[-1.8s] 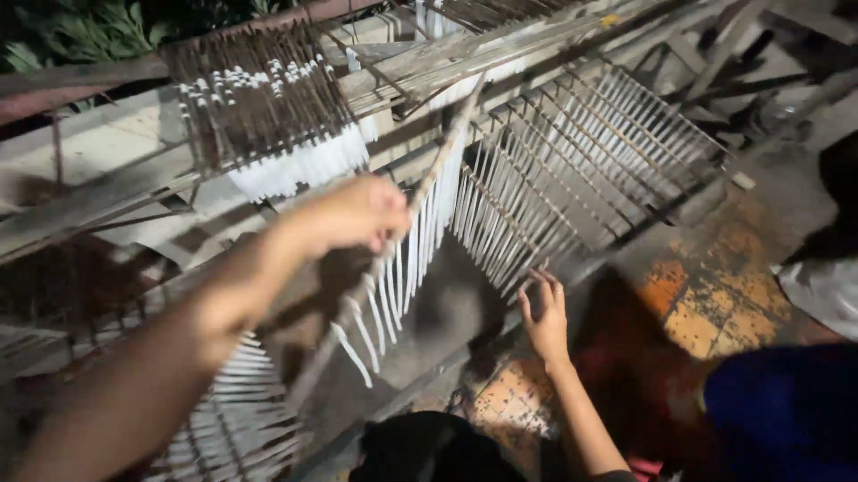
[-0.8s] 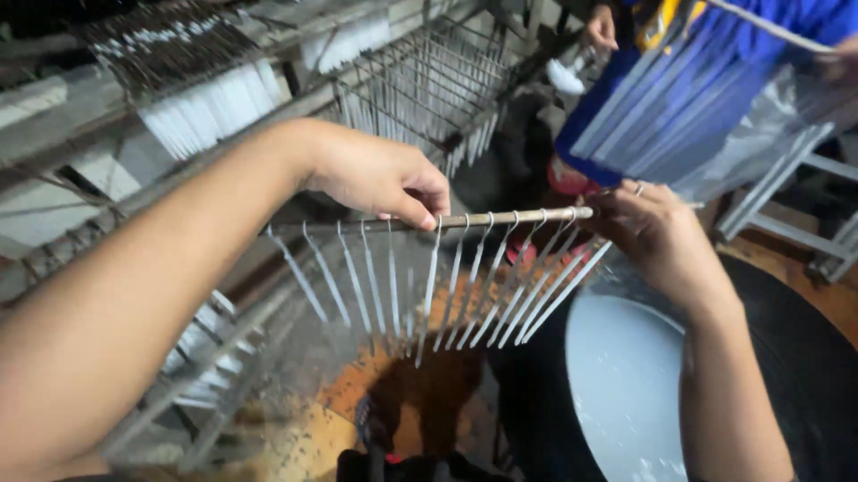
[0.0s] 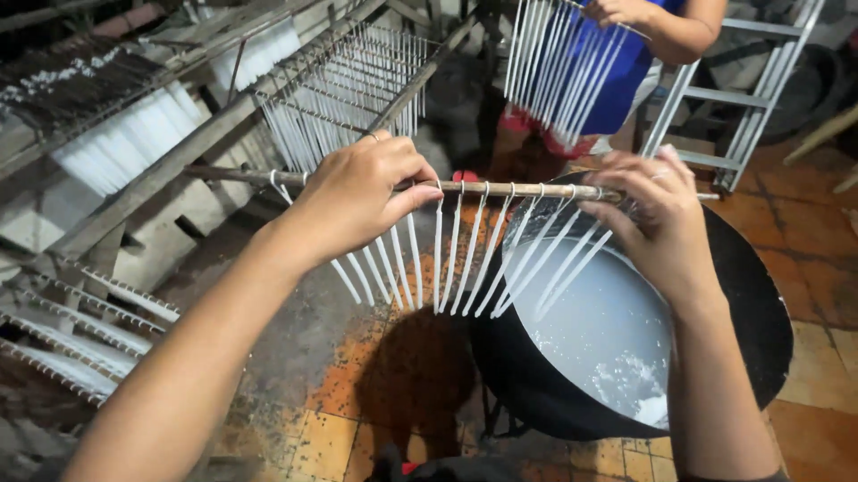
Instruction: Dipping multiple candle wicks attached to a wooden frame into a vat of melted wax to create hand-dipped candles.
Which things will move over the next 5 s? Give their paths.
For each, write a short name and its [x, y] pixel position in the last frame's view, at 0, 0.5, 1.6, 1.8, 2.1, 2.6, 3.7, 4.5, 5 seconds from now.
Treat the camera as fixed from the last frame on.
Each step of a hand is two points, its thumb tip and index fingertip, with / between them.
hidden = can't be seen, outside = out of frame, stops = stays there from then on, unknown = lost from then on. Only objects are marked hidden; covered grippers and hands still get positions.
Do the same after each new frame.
wooden rod with hanging white candles: [445, 204] [397, 231] [435, 303] [456, 306] [481, 322] [569, 307] [708, 219] [591, 302] [641, 253]
left hand: [435, 199]/[430, 187] [390, 232]/[384, 218] [423, 303]/[412, 298] [450, 308]/[441, 301] [475, 318]/[466, 314] [528, 304]/[534, 286] [695, 219]/[680, 209] [572, 309]/[564, 306] [627, 255]/[615, 251]
right hand: [583, 212]/[591, 187] [557, 338]/[590, 323] [635, 362]/[650, 328] [595, 361]/[599, 329] [610, 381]/[615, 353] [736, 380]/[740, 360] outside [667, 384]/[667, 378] [668, 387]/[668, 381]

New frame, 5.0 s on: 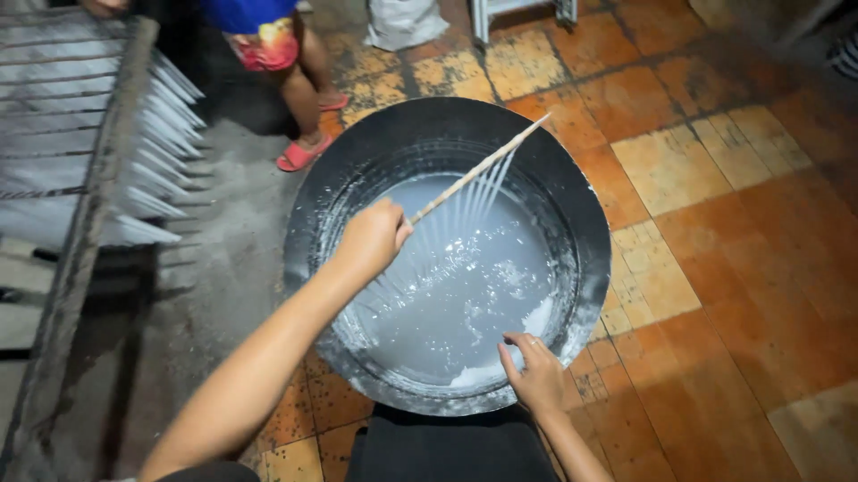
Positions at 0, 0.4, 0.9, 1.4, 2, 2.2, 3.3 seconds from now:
wooden rod with hanging white candles: [424, 220] [419, 185] [428, 183] [430, 226] [431, 258] [433, 261] [441, 260]
left hand: [410, 230]/[395, 232] [405, 194]/[388, 191] [413, 186]/[390, 189] [409, 237]/[394, 230] [381, 285]/[375, 265] [386, 279]/[386, 268] [311, 289]/[297, 255]
right hand: [502, 348]/[503, 338] [500, 350]/[503, 337] [501, 350]/[503, 339] [519, 201]/[519, 158] [514, 243]/[518, 240] [512, 247]/[513, 242] [513, 257]/[515, 248]

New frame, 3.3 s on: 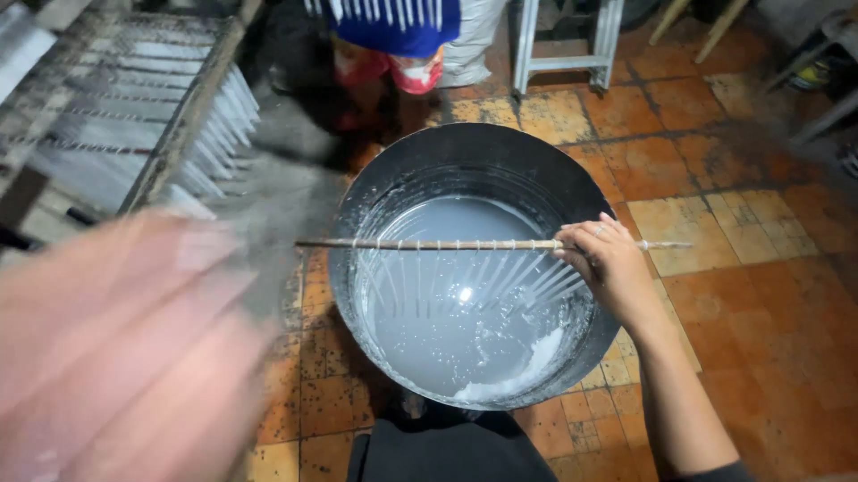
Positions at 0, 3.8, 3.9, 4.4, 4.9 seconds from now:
wooden rod with hanging white candles: [489, 249] [503, 263] [504, 263] [506, 264] [511, 268]
right hand: [556, 255]/[558, 247] [574, 275]/[572, 264] stops

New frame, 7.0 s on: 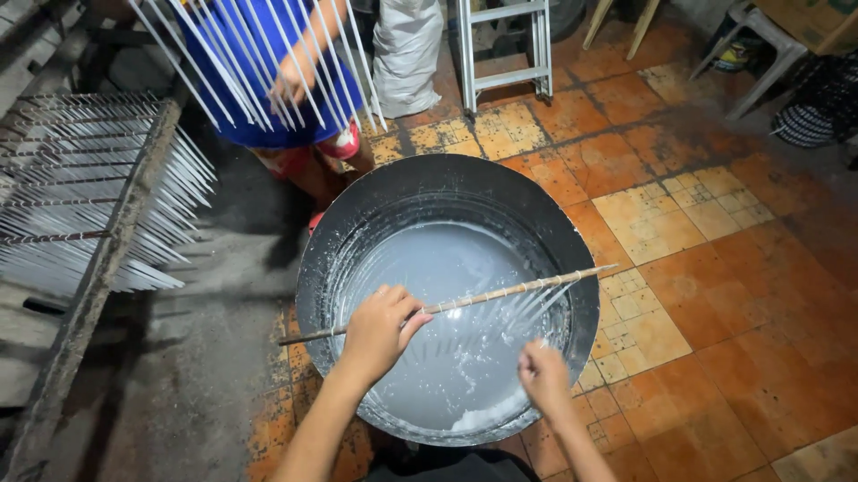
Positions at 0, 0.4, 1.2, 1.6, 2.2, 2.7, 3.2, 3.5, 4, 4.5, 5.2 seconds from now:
left hand: [430, 316]/[421, 316] [423, 317]/[415, 314] [430, 322]/[422, 321] [429, 324]/[420, 322] [430, 324]/[421, 324] [435, 323]/[425, 322] [437, 329]/[427, 327] [438, 330]/[427, 330] [438, 324]/[431, 325] [439, 320]/[431, 316] [447, 329]/[438, 325]
right hand: [533, 363]/[529, 373] [516, 378]/[512, 383] [518, 381]/[528, 395] [522, 380]/[532, 391] [525, 374]/[519, 363] [524, 368]/[517, 367] [522, 372]/[516, 372] [589, 346]/[595, 336] [578, 241]/[581, 230] [573, 233]/[571, 228] [577, 235]/[573, 226]

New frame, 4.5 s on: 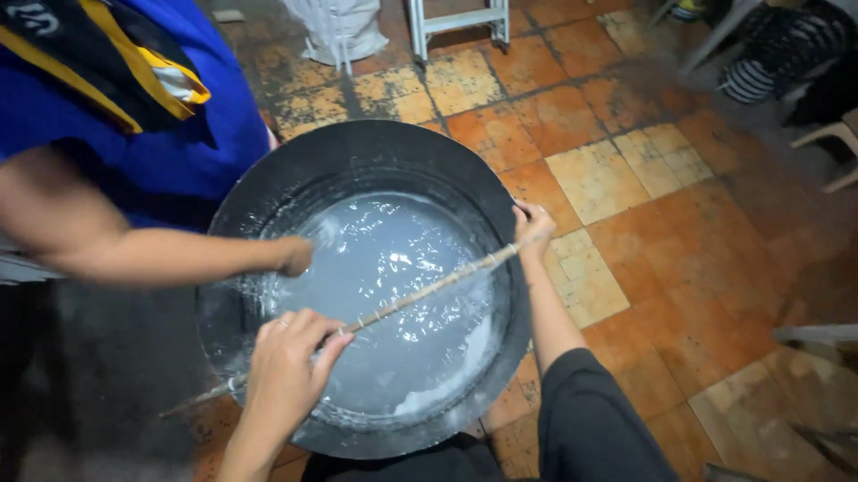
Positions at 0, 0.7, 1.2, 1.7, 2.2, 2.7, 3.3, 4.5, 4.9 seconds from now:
wooden rod with hanging white candles: [362, 327] [373, 332] [384, 334] [383, 332] [375, 340] [383, 344] [391, 342] [386, 359] [386, 354]
left hand: [351, 341]/[343, 335] [361, 349]/[352, 343] [370, 350]/[362, 346] [370, 345]/[359, 343] [359, 350]/[349, 352] [366, 354]/[355, 342] [373, 350]/[361, 347] [373, 370]/[357, 366] [374, 371]/[357, 363]
right hand: [517, 209]/[515, 204] [521, 212]/[517, 202] [519, 212]/[519, 210] [495, 319]/[491, 303] [424, 335]/[413, 309] [424, 337]/[418, 329] [425, 339]/[419, 331] [427, 358]/[419, 338] [451, 336]/[440, 313]

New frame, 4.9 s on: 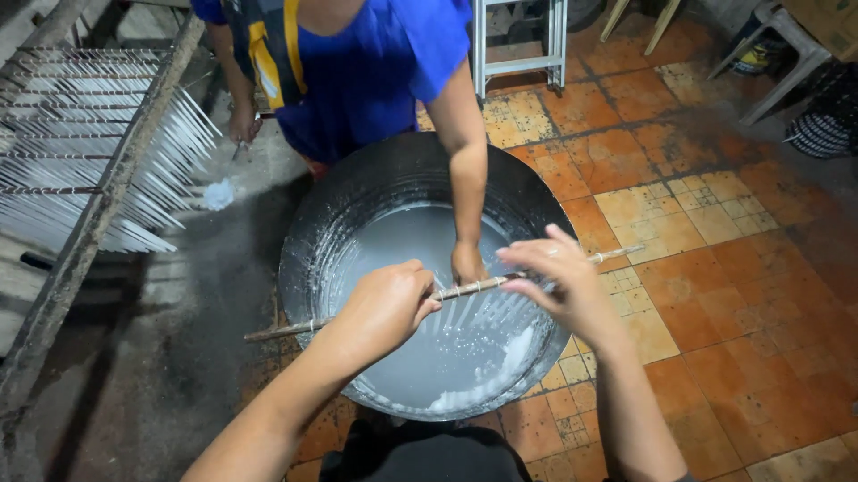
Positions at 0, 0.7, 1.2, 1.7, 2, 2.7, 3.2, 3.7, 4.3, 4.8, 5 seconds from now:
wooden rod with hanging white candles: [445, 296] [441, 288] [423, 263] [404, 238] [420, 285] [426, 316] [430, 313] [428, 275] [434, 253] [444, 237] [451, 238]
left hand: [434, 308]/[420, 301] [428, 301]/[417, 296] [410, 268]/[401, 268] [398, 245]/[391, 245] [402, 301]/[406, 297] [408, 331]/[416, 327] [414, 326]/[416, 326] [417, 281]/[410, 281] [422, 260]/[410, 258] [421, 245]/[409, 243] [429, 244]/[414, 240]
right hand: [503, 283]/[496, 261] [584, 285]/[619, 268] [576, 303]/[607, 292] [574, 302]/[600, 285] [575, 301]/[598, 285] [573, 294]/[593, 281] [577, 301]/[595, 286] [574, 302]/[592, 283] [522, 235]/[518, 208] [537, 217]/[538, 198] [548, 214]/[551, 196]

